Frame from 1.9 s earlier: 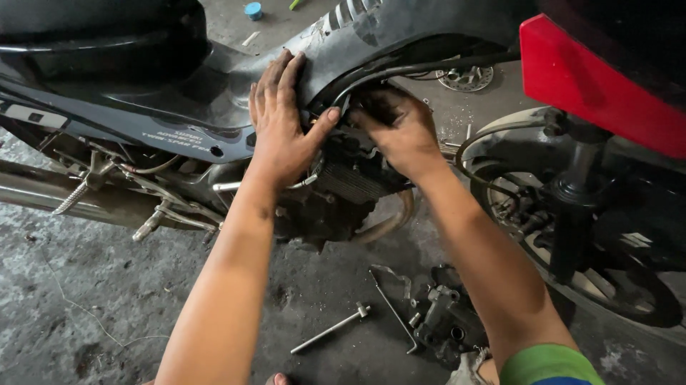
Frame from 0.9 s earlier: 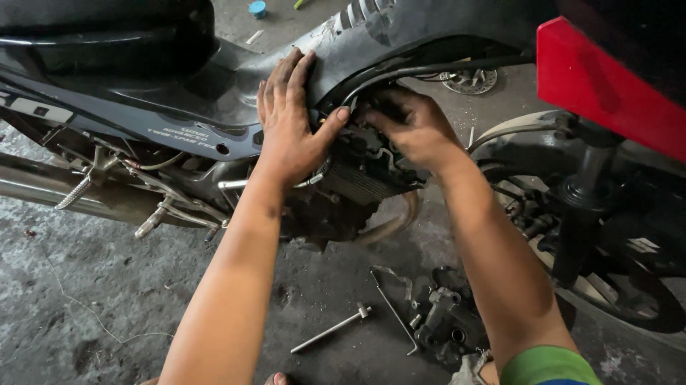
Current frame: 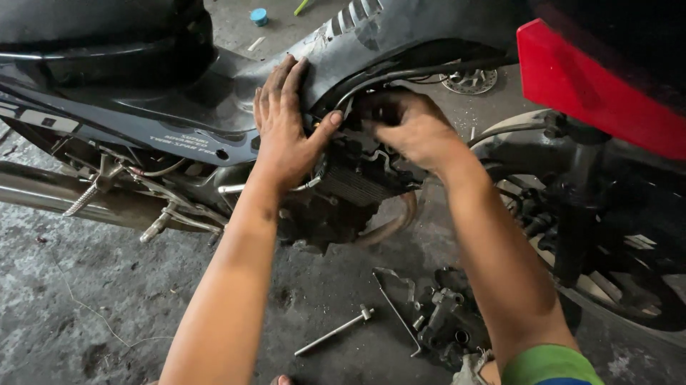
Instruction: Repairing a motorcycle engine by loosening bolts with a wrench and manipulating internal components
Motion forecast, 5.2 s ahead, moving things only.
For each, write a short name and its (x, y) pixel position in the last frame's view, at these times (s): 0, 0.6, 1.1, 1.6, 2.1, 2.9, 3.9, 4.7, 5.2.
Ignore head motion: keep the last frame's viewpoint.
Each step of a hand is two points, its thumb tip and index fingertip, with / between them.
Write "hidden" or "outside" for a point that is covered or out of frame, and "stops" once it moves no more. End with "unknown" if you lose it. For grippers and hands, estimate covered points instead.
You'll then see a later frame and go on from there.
right hand: (366, 127)/(369, 109) (349, 112)/(371, 102) (360, 128)/(365, 100) (358, 126)/(366, 102) (353, 125)/(363, 101) (366, 127)/(365, 103) (358, 125)/(365, 104) (353, 130)/(364, 104) (360, 125)/(365, 104)

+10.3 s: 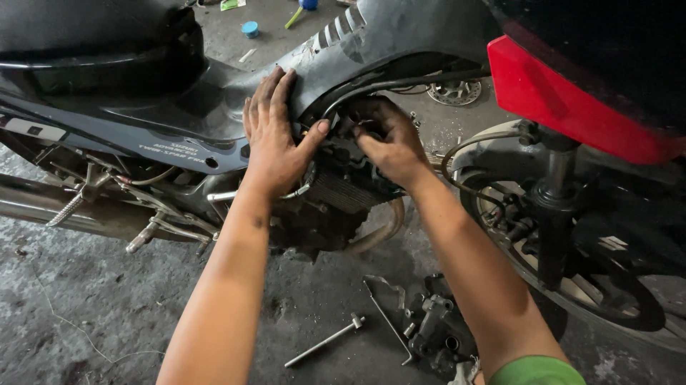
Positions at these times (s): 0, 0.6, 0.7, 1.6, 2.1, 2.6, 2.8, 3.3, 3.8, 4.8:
left hand: (327, 125)/(290, 73) (326, 126)/(290, 73) (326, 126)/(290, 73) (331, 128)/(291, 72) (332, 128)/(293, 73) (339, 151)/(336, 117) (338, 150)/(325, 132) (340, 134)/(332, 138) (357, 153)/(357, 140) (347, 268)/(344, 266)
right hand: (357, 136)/(355, 114) (354, 133)/(353, 114) (352, 131)/(352, 114) (346, 134)/(350, 114) (349, 129)/(352, 112) (362, 116)/(369, 114) (372, 120)/(367, 105) (376, 124)/(369, 109) (369, 164)/(362, 151) (388, 270)/(389, 270)

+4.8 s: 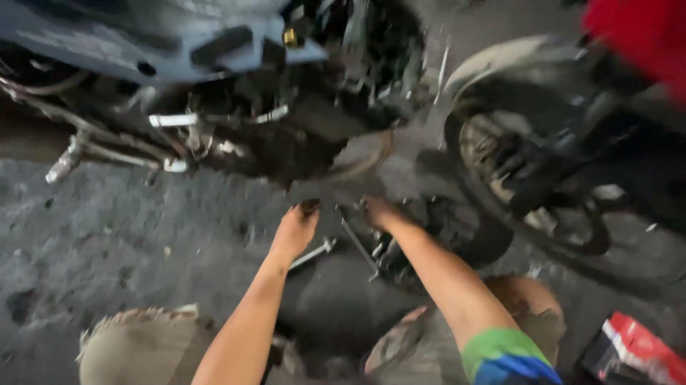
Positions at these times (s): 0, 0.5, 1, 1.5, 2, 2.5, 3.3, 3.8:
small silver metal wrench: hidden hidden hidden hidden hidden hidden (436, 68) (423, 52)
left hand: (319, 209)/(314, 207) (376, 152)/(375, 112) (383, 101)/(383, 48) (380, 53)/(383, 31) (390, 59)/(393, 53) (421, 59)/(416, 45) (427, 55)/(423, 40) (410, 69)/(413, 51)
right hand: (361, 206)/(361, 206) (429, 156)/(417, 131) (431, 64)/(438, 43) (422, 43)/(421, 40) (427, 61)/(438, 53) (428, 65)/(434, 45) (420, 74)/(433, 58) (422, 51)/(432, 58)

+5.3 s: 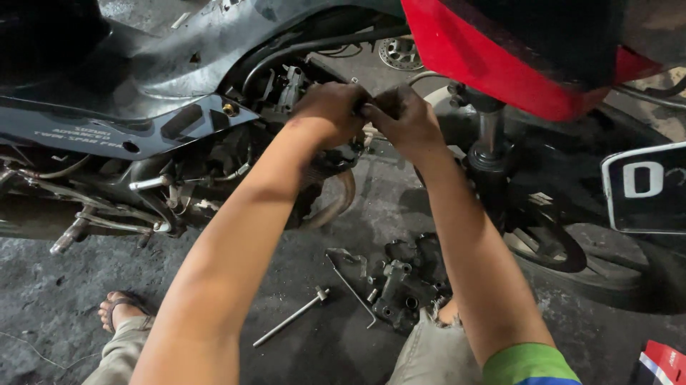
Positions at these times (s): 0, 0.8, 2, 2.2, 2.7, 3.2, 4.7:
left hand: (361, 123)/(360, 106) (362, 119)/(361, 109) (362, 118)/(356, 106) (367, 120)/(361, 100) (363, 120)/(352, 105) (365, 118)/(360, 106) (358, 118)/(367, 84)
right hand: (367, 107)/(376, 105) (370, 108)/(373, 100) (362, 104)/(376, 100) (365, 104)/(369, 97) (368, 107)/(375, 107) (373, 110)/(371, 99) (373, 116)/(368, 94)

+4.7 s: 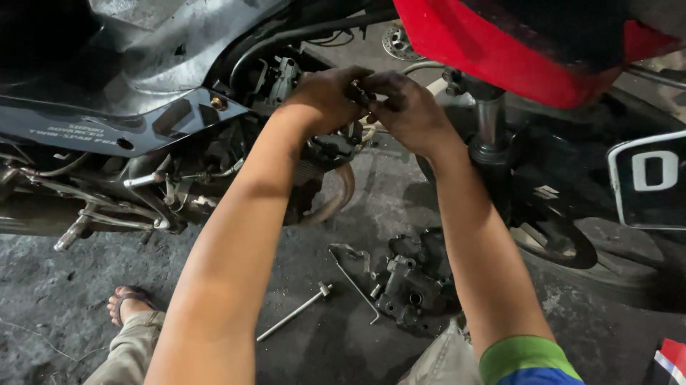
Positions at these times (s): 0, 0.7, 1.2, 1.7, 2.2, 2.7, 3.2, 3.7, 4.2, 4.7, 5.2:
left hand: (358, 111)/(367, 75) (361, 106)/(370, 73) (362, 110)/(369, 66) (359, 111)/(367, 58) (369, 107)/(365, 72) (364, 105)/(370, 75) (364, 105)/(369, 72) (363, 105)/(368, 73) (362, 106)/(370, 69) (365, 110)/(371, 62) (367, 107)/(366, 64)

